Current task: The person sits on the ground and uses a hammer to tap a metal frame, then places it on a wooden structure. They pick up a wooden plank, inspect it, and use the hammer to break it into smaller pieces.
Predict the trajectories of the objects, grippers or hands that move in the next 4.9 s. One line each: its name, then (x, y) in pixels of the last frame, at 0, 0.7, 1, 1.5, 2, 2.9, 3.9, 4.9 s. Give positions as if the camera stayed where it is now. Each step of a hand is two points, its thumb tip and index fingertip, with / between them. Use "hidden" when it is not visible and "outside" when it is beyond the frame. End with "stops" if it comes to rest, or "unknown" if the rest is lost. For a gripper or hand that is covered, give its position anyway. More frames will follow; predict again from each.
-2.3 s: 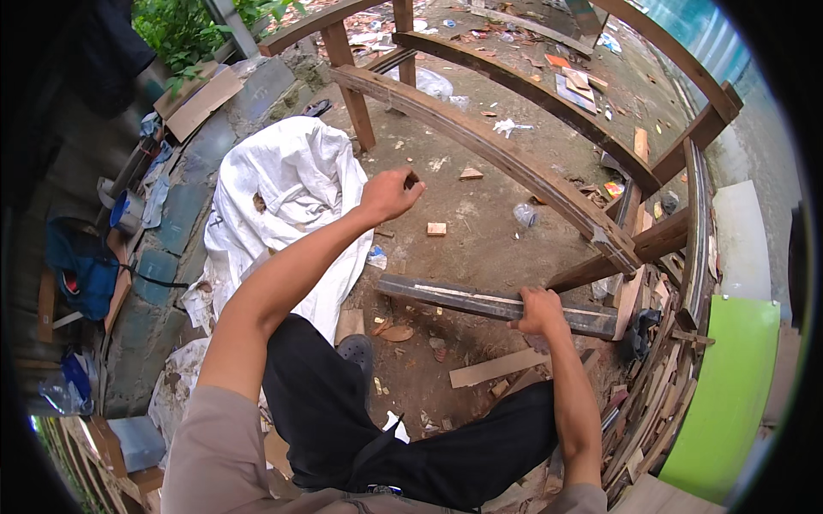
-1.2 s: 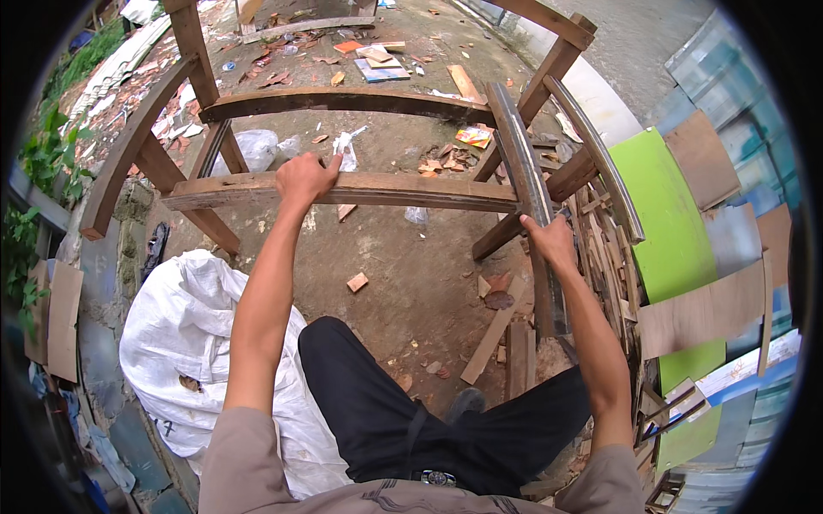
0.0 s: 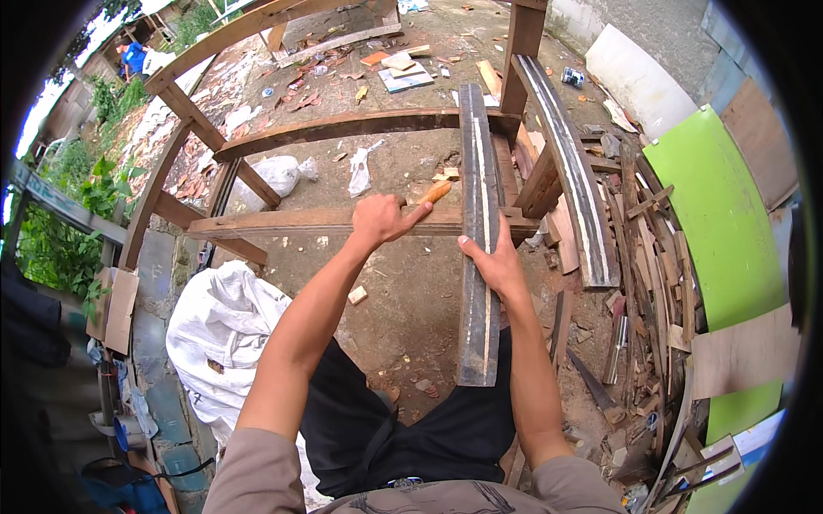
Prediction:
dark plank with white stripe: (480, 231) (483, 234) (487, 236) (502, 250) (508, 256) (515, 256) (516, 248) (432, 292)
left hand: (430, 208)/(393, 218) (436, 204)/(405, 209) (437, 202)/(413, 202) (435, 197)/(408, 196) (437, 203)/(407, 205) (517, 194)/(496, 191) (513, 189)/(486, 191) (410, 302)/(432, 272)
right hand: (463, 239)/(499, 211) (476, 279)/(497, 257) (479, 294)/(503, 263) (507, 310)/(518, 285) (516, 319)/(527, 294) (525, 303)/(530, 296) (518, 203)/(506, 217) (427, 307)/(447, 289)

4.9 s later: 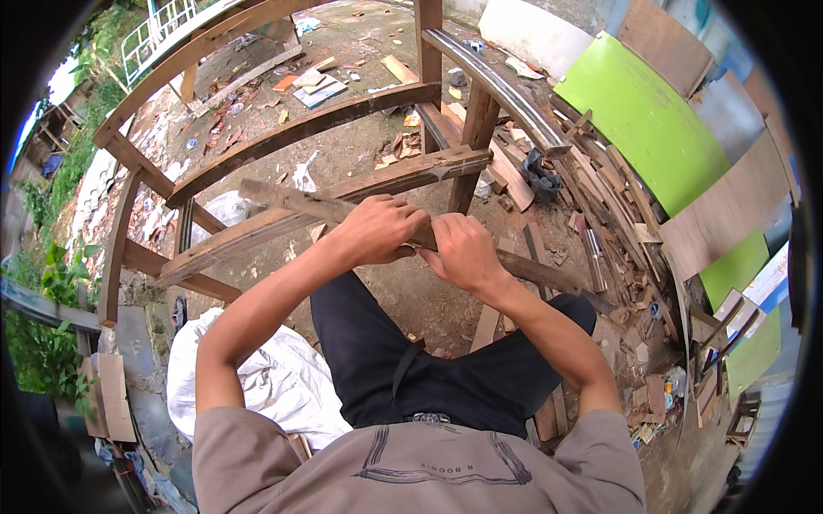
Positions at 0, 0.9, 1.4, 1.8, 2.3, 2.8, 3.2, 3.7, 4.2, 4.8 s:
dark plank with white stripe: (424, 238) (335, 271) (372, 221) (388, 227) (379, 226) (380, 224) (383, 227) (388, 224) (393, 220) (429, 200)
left hand: (408, 256)/(419, 221) (291, 327)/(279, 305) (355, 179)/(363, 189) (368, 184)/(379, 193) (363, 177)/(375, 187) (364, 177)/(375, 186) (365, 178)/(377, 185) (370, 176)/(378, 182) (376, 174)/(387, 181) (395, 155)/(378, 160)
right hand: (425, 253)/(437, 228) (420, 335)/(420, 314) (391, 265)/(394, 252) (406, 261)/(410, 248) (395, 253)/(402, 244) (388, 257)/(400, 238) (391, 248)/(385, 236) (384, 217)/(391, 211) (371, 253)/(403, 192) (427, 230)/(445, 179)

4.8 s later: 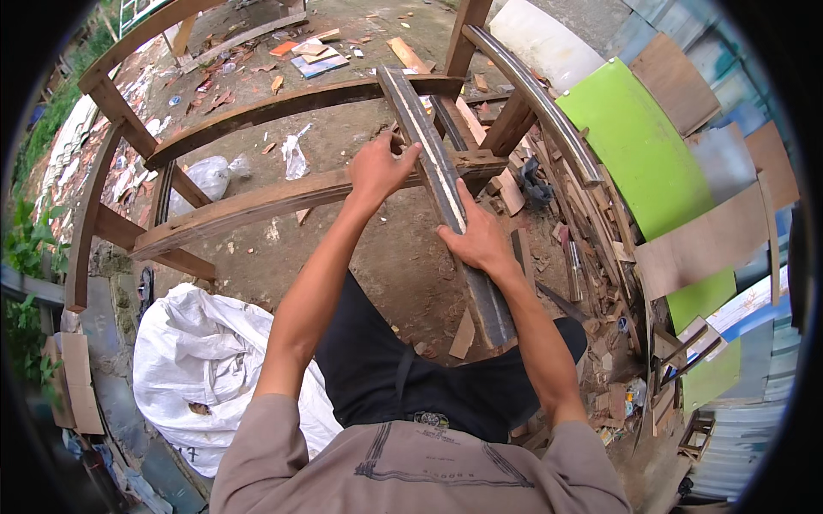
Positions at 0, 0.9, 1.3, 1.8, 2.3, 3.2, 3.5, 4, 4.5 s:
dark plank with white stripe: (447, 199) (502, 184) (501, 186) (501, 185) (500, 187) stops
left hand: (421, 147)/(396, 148) (455, 147)/(428, 146) (483, 139)/(455, 118) (490, 147)/(446, 119) (489, 144)/(448, 125) stops
right hand: (444, 230)/(466, 181) (501, 213)/(517, 169) (500, 218)/(516, 172) (504, 221)/(520, 175) (504, 222)/(516, 175) (506, 161)/(492, 173) (501, 163)/(489, 173) (510, 176)/(495, 185) (510, 176)/(498, 186)

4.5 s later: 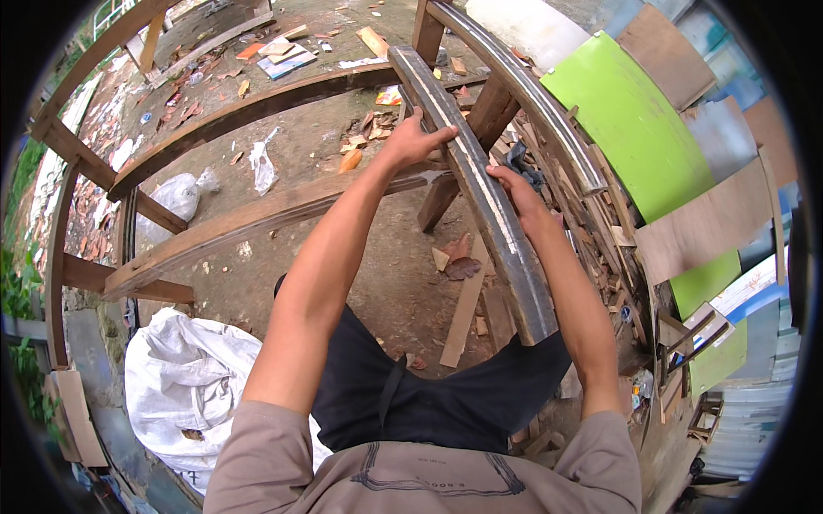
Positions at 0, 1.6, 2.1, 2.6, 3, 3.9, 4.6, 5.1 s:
dark plank with white stripe: (481, 188) (473, 191) (460, 210) (428, 263) (411, 298) (397, 196) (433, 213) (434, 223)
left hand: (458, 134)/(421, 117) (451, 134)/(412, 107) (439, 223)/(471, 188) (413, 279)/(431, 250) (391, 319)/(388, 287) (390, 131)/(378, 139) (405, 148)/(408, 158) (401, 151)/(403, 161)
right hand: (489, 169)/(478, 181) (480, 168)/(466, 176) (460, 230)/(480, 209) (440, 286)/(449, 259) (462, 350)/(486, 316) (414, 266)/(417, 237) (455, 245)/(459, 231) (447, 248)/(454, 233)

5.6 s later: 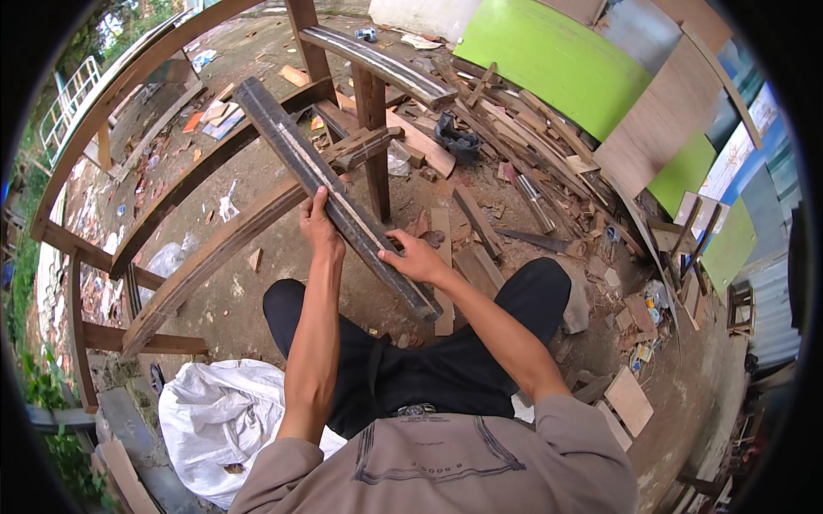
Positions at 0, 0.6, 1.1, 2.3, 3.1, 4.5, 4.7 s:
dark plank with white stripe: (337, 206) (374, 228) (382, 229) (501, 306) (450, 239) (447, 258) (447, 260)
hammer with wooden handle: hidden hidden hidden hidden (534, 283) (546, 291) (563, 266)
left hand: (326, 188)/(326, 191) (378, 255)/(361, 246) (378, 274)/(366, 254) (447, 318)/(436, 302) (419, 255)/(400, 251) (421, 272)/(409, 259) (431, 286)/(417, 257)
right hand: (383, 254)/(390, 234) (454, 219)/(456, 222) (445, 207)/(429, 219) (582, 303)/(561, 292) (619, 285)/(635, 278) (554, 304)/(557, 302) (570, 285)/(579, 283)

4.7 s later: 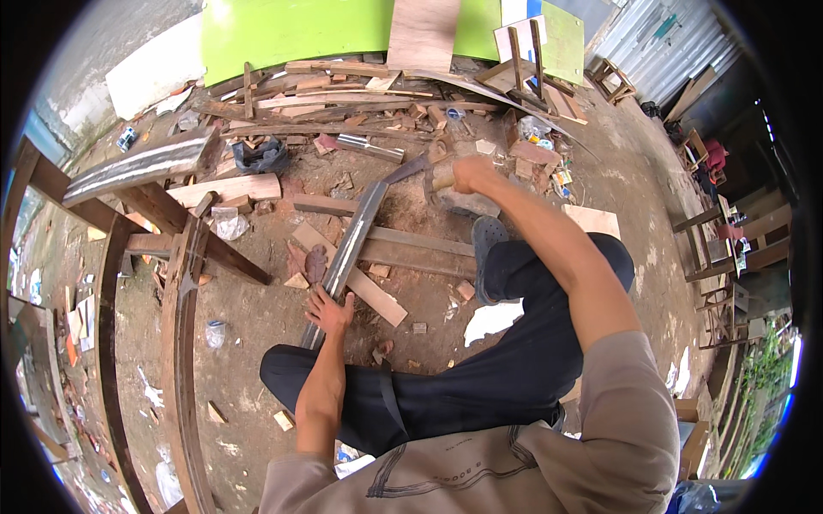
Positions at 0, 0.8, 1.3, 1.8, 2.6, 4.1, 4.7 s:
dark plank with white stripe: (342, 263) (340, 267) (363, 220) stops
hammer with wooden handle: (440, 180) (354, 157) (351, 182) (348, 204) stops
left hand: (351, 295)/(318, 284) (358, 312)/(312, 300) (353, 315)/(306, 317) (355, 314)/(310, 322) (342, 186)/(310, 180) (342, 190)/(304, 202) (337, 185)/(301, 195)
right hand: (460, 189)/(465, 180) (368, 154)/(361, 147) (325, 171)/(319, 169) (343, 172)/(338, 173) (389, 145)/(383, 136) (375, 89)/(378, 74) (380, 58)/(375, 76)

